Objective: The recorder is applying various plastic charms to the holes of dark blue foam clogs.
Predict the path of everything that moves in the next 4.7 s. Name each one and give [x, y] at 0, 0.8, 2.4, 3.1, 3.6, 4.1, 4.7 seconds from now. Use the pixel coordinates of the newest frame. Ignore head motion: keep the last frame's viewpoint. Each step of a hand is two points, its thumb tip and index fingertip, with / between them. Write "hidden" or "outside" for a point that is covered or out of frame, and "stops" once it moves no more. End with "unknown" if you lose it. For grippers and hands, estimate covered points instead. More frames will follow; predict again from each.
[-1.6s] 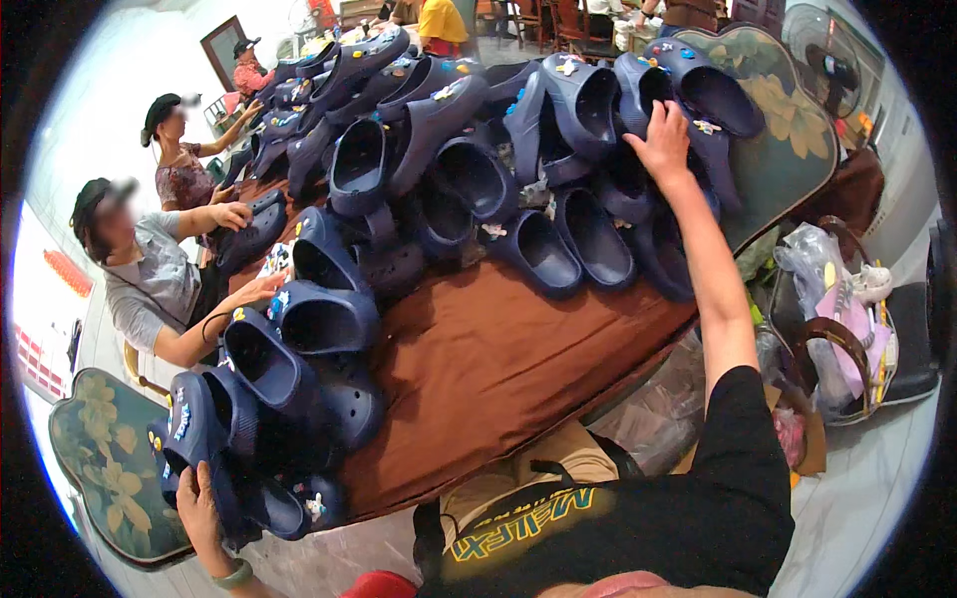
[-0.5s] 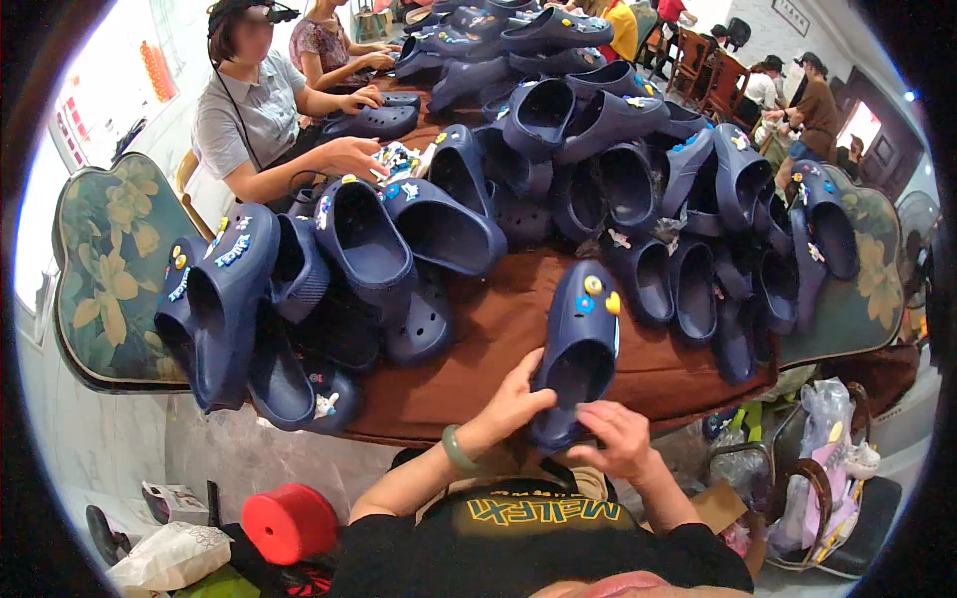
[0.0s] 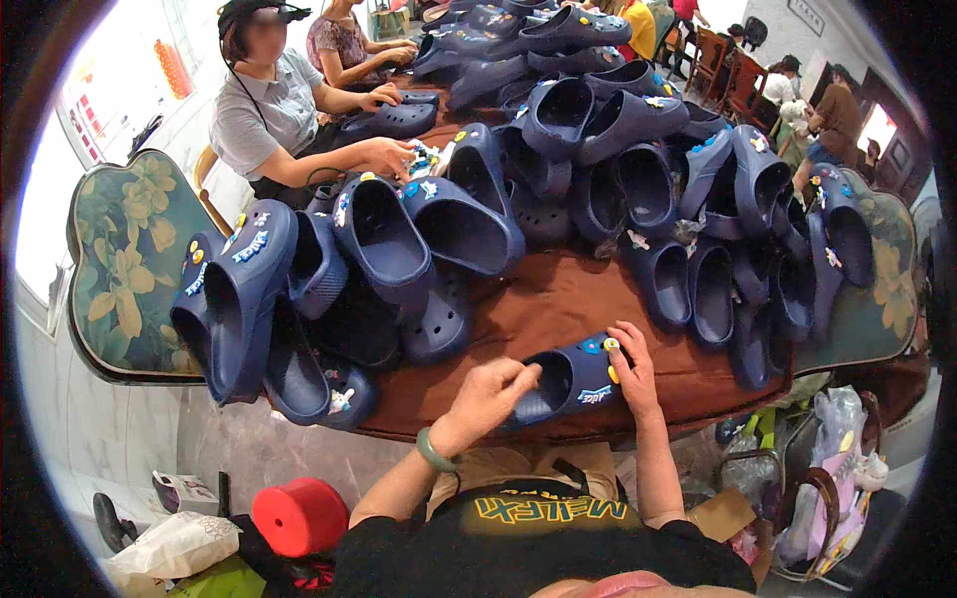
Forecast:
dark blue foam clog: [565, 383] [533, 388] [536, 364] [524, 370] [523, 367] [537, 361] [536, 359]
yellow heart charm: [615, 374] [615, 374] [606, 356] hidden hidden [630, 313] [625, 331]
blue flower charm: [592, 347] [592, 347] [592, 347] [560, 331] hidden hidden [624, 316]
round yellow charm: [610, 345] hidden hidden hidden hidden hidden [636, 325]
left hand: [533, 375]/[527, 364] [578, 388]/[584, 388] [560, 343]/[577, 354] [569, 370]/[571, 345] [573, 364]/[575, 353] [572, 365]/[572, 360] [566, 371]/[566, 365]
right hand: [611, 350]/[611, 333] [607, 350]/[598, 352] [589, 347]/[615, 326] [567, 341]/[564, 326] [564, 325]/[576, 322] [610, 308]/[620, 304] [570, 386]/[581, 364]

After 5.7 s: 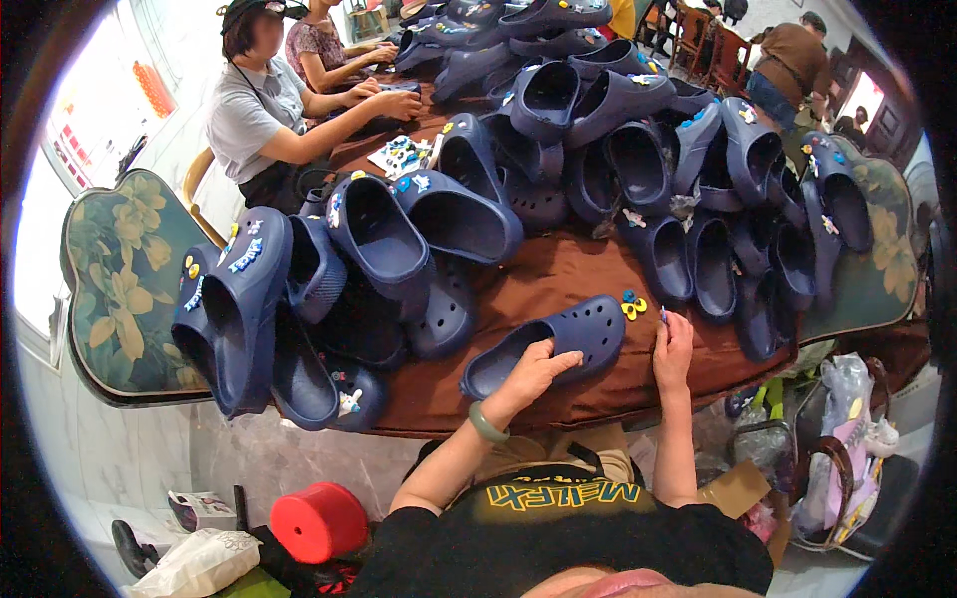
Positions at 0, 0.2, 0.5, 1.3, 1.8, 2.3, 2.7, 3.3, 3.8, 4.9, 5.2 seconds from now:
dark blue foam clog: [546, 345] [547, 347] [546, 346] [547, 346] [549, 344] [546, 349] [545, 356] [547, 360] [542, 362] [534, 365] [532, 365]
yellow heart charm: [630, 312] [630, 312] [630, 312] [630, 312] [630, 312] [630, 312] [630, 312] [630, 312] [631, 306] [565, 333] [561, 337]
blue and white lettered banner charm: [662, 312] [647, 321] [645, 320] [646, 321] [646, 321] [643, 324] [645, 316] [646, 321] hidden [641, 319] [641, 319]
left hand: [579, 354]/[586, 347] [581, 354]/[588, 346] [579, 353]/[585, 347] [579, 350]/[586, 343] [580, 351]/[587, 344] [578, 362]/[583, 349] [568, 373]/[573, 365] [568, 379]/[572, 374] [568, 381]/[575, 370] [568, 381]/[573, 377] [569, 385]/[574, 379]
right hand: [661, 326]/[664, 311] [653, 330]/[659, 313] [651, 328]/[656, 313] [651, 326]/[654, 316] [652, 328]/[656, 317] [650, 335]/[653, 323] [653, 329]/[655, 317] [642, 317]/[648, 301] [633, 310]/[633, 301] [577, 348]/[569, 331] [574, 352]/[569, 338]

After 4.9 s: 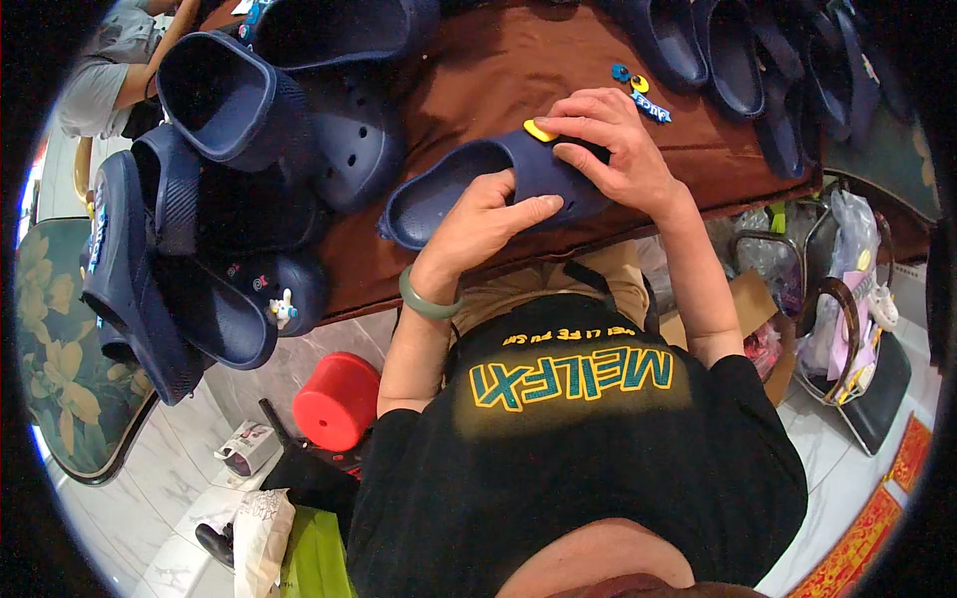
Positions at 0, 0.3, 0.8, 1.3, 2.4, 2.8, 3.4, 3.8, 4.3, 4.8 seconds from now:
blue and white lettered banner charm: [650, 108] [650, 108] [650, 108] [650, 108] [650, 108] [649, 106] [647, 104] [639, 111] [557, 198] [553, 197]
left hand: [556, 200]/[562, 191] [558, 206]/[563, 194] [557, 194]/[559, 188] [544, 177]/[537, 153] [543, 184]/[545, 172] [548, 178]/[554, 174] [543, 163]/[550, 176] [540, 159]/[524, 201] [542, 159]/[516, 207] [552, 205]/[540, 195]
right hand: [560, 150]/[545, 126] [557, 156]/[546, 138] [559, 155]/[543, 144] [554, 134]/[543, 123] [562, 160]/[546, 141] [545, 133]/[528, 113] [655, 112]/[655, 98] [645, 129]/[648, 113] [566, 208]/[568, 201] [565, 226]/[564, 205]

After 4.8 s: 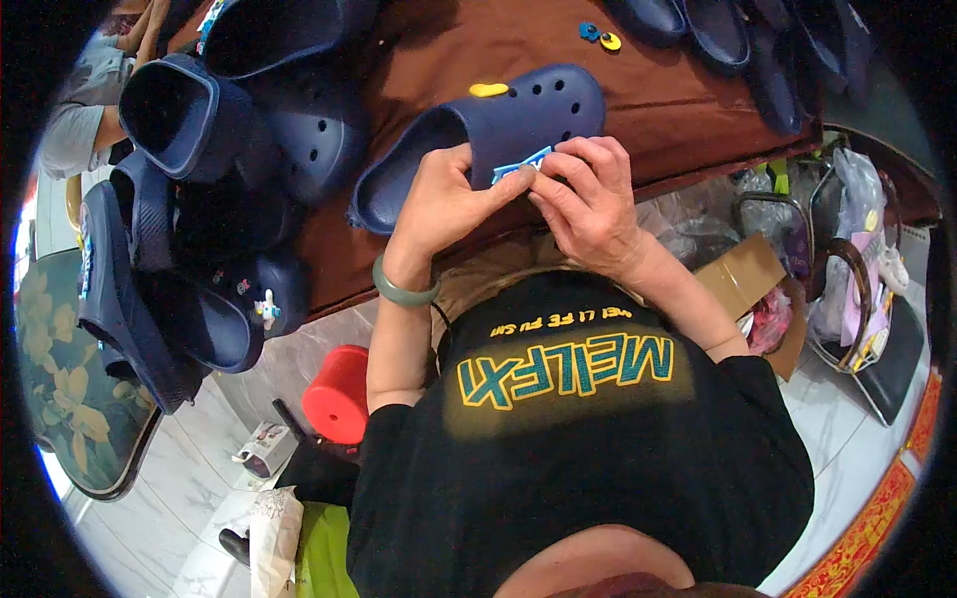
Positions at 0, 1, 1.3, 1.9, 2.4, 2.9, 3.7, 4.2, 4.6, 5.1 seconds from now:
blue flower charm: [589, 31] [587, 31] [592, 30] [539, 76] [527, 83] [525, 85] [517, 86] [533, 85] stops
round yellow charm: [610, 42] [610, 42] [610, 42] [610, 42] [610, 42] hidden hidden [606, 39] [604, 79] [567, 133]
left hand: [523, 177]/[511, 167] [522, 170]/[517, 156] [522, 170]/[518, 152] [527, 173]/[521, 150] [528, 171]/[522, 154] stops
right hand: [540, 198]/[534, 174] [590, 22]/[584, 3] [587, 29]/[592, 16] [554, 91]/[551, 72] [550, 96]/[544, 81] [550, 113]/[550, 92] [531, 95]/[538, 74] [608, 44]/[609, 27] [603, 87]/[604, 68] [579, 149]/[576, 133]

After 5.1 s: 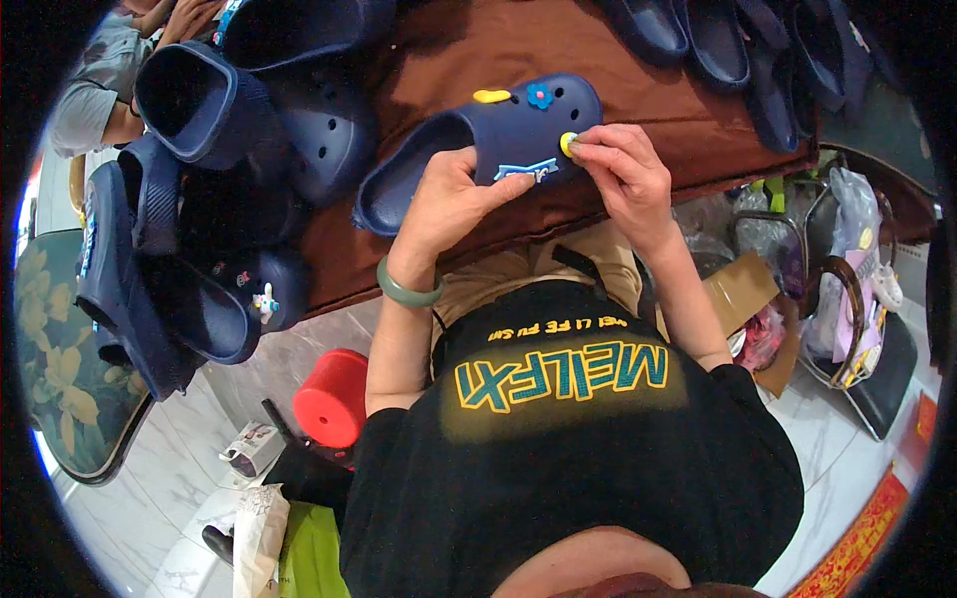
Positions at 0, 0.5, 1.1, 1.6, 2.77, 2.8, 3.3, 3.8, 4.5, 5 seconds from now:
round yellow charm: [570, 144] [572, 143] [560, 155] [585, 123] [571, 142] [570, 141] [564, 136] stops
right hand: [581, 160]/[578, 144] [584, 162]/[567, 139] [583, 166]/[573, 148] [591, 134]/[589, 112] [595, 149]/[576, 133] [595, 148]/[576, 134] [583, 144]/[571, 126] [572, 142]/[575, 122] [551, 105]/[539, 85] [544, 98]/[536, 88]

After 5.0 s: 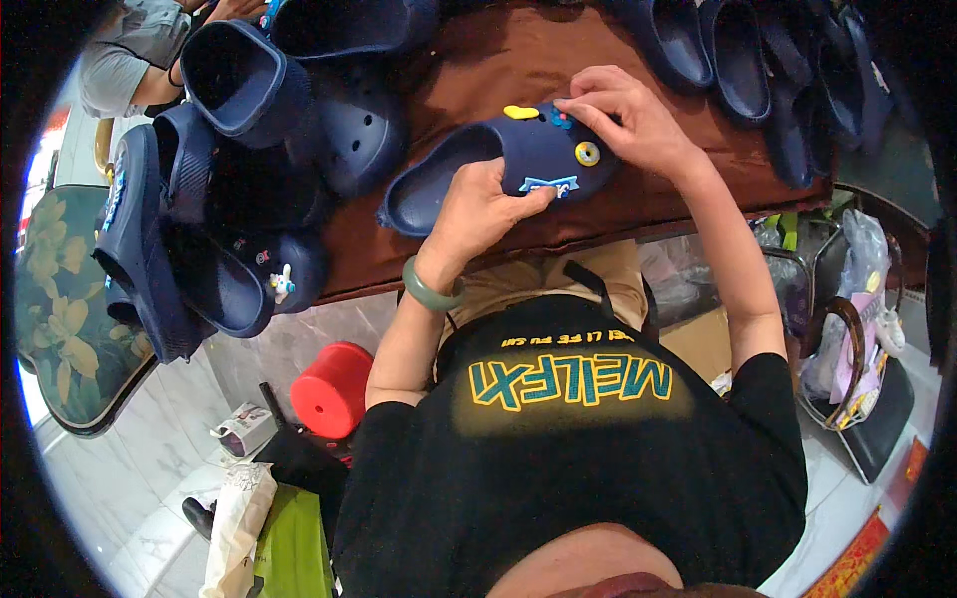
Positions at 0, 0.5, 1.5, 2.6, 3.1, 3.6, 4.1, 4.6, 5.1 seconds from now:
dark blue foam clog: [505, 167] [494, 160] [501, 162] [514, 176] hidden outside outside hidden hidden
left hand: [545, 193]/[538, 168] [553, 188]/[546, 173] [561, 189]/[552, 167] [484, 144]/[487, 123] outside outside outside outside [486, 143]/[485, 118]
right hand: [573, 117]/[567, 106] [571, 119]/[553, 98] [627, 104]/[614, 109] [622, 108]/[613, 110] [617, 111]/[612, 114] [612, 111]/[607, 112] [612, 114]/[608, 116] [610, 111]/[605, 114] [680, 101]/[642, 89]

